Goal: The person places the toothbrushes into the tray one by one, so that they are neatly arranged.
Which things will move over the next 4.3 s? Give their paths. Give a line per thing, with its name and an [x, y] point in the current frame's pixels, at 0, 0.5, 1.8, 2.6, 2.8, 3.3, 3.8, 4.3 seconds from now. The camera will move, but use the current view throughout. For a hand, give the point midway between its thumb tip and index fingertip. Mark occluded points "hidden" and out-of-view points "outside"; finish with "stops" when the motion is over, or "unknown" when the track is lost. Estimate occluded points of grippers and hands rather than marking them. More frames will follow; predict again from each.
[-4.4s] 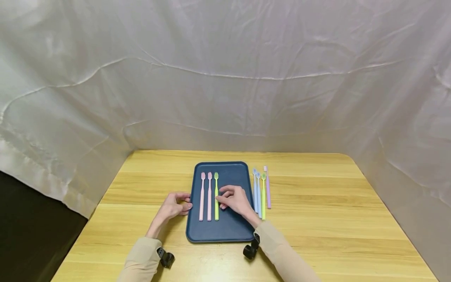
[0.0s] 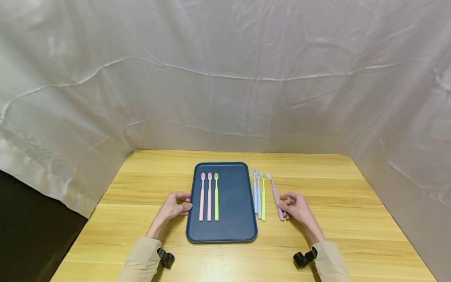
purple toothbrush: [276, 197] [279, 201] [283, 204] [284, 202] [284, 202] [284, 202] [280, 200] [274, 199]

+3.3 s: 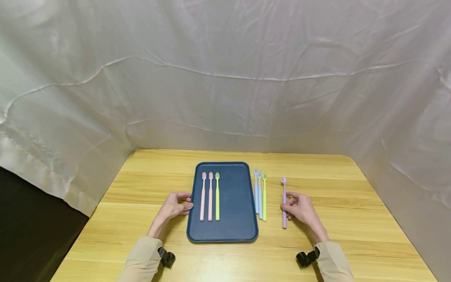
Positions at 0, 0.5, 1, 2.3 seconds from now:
purple toothbrush: [285, 202] [281, 201] [275, 199] hidden
right hand: [285, 199] [281, 197] [275, 196] unknown

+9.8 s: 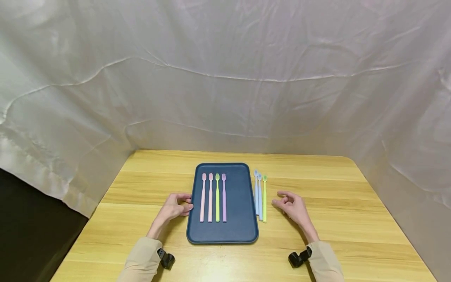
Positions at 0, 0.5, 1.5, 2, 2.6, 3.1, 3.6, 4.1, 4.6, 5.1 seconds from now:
green toothbrush: [265, 198] [265, 198] [264, 198] [270, 200] [273, 199] stops

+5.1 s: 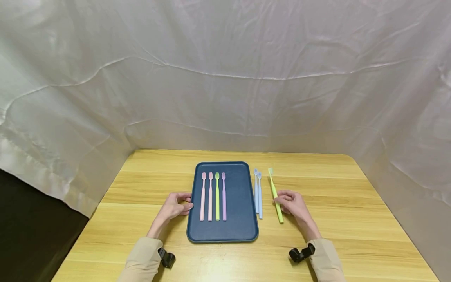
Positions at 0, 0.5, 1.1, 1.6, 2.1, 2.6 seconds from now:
green toothbrush: [276, 196] [273, 193] [264, 194] [254, 194] [246, 193] hidden
right hand: [276, 197] [273, 195] [264, 197] [254, 197] [245, 196] unknown

